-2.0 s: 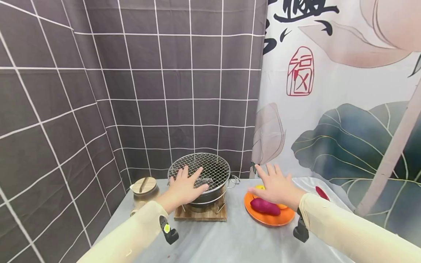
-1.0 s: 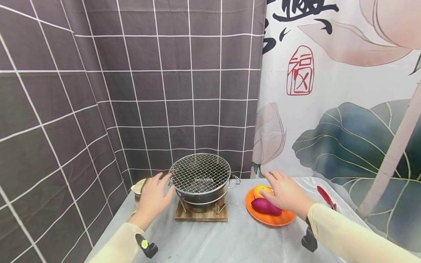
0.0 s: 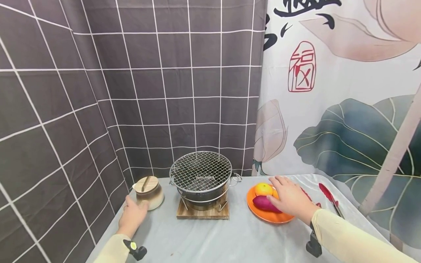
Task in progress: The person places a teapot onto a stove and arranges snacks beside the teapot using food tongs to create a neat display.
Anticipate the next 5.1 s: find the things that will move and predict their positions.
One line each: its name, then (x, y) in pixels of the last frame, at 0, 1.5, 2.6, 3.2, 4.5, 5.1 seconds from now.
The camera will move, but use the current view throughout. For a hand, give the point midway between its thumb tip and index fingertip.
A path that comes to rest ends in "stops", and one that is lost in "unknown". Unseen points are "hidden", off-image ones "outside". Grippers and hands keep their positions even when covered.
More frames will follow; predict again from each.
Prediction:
left hand: (137, 201) (148, 205) (149, 204) (149, 205) (149, 204) (147, 202)
right hand: (272, 191) (249, 194) (242, 207) stops

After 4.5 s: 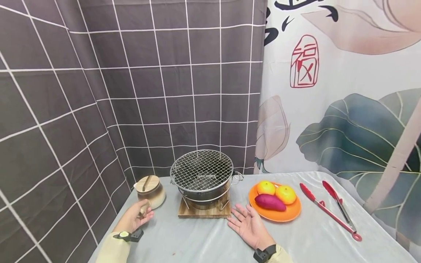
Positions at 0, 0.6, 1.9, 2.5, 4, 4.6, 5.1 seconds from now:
ceramic side-handle teapot with lid: (150, 192) (149, 190) (146, 178) (147, 167) (160, 150) (167, 148) (172, 147)
left hand: (150, 204) (148, 202) (145, 189) (145, 178) (158, 159) (164, 157) (169, 156)

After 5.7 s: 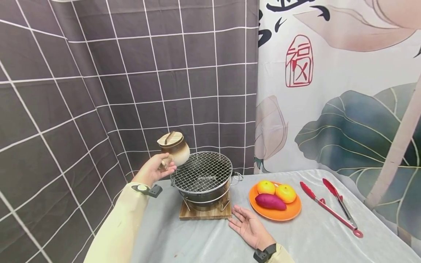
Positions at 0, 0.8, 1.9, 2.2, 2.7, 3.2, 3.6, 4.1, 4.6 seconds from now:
ceramic side-handle teapot with lid: (174, 149) (180, 151) (185, 151) (185, 152) (186, 151) (186, 152) stops
left hand: (172, 157) (179, 159) (182, 159) (180, 159) (178, 159) (179, 160) stops

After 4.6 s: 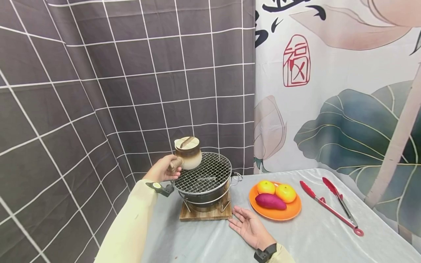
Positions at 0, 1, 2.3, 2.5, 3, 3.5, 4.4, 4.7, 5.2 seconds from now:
left hand: (180, 162) (175, 159) (175, 161) (173, 162) (169, 162) (158, 173) (166, 203) (171, 209) (179, 213)

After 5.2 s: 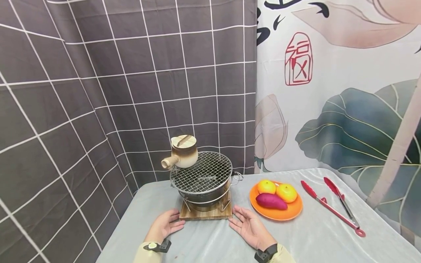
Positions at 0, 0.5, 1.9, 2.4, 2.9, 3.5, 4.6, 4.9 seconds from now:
red-tipped metal food tongs: (334, 205) (334, 205) (334, 205) (334, 205) (334, 205) (323, 192) (327, 198) (327, 198)

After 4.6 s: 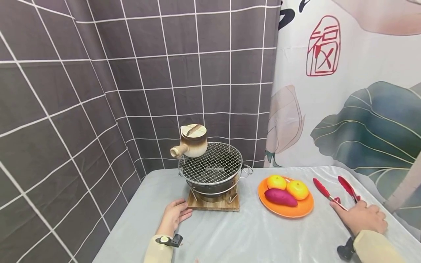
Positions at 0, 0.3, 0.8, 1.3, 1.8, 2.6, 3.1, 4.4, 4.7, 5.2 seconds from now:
red-tipped metal food tongs: (342, 200) (343, 200) (340, 190) (332, 187) (326, 193) (321, 199) (320, 200) (316, 176) (308, 166) (292, 156)
orange mandarin: (297, 190) (297, 190) (297, 190) (297, 190) (297, 190) (297, 190) (297, 189) (295, 166) (287, 158) (273, 149)
right hand: (353, 211) (353, 211) (352, 203) (343, 200) (338, 201) (333, 204) (331, 206) (327, 181) (318, 172) (300, 162)

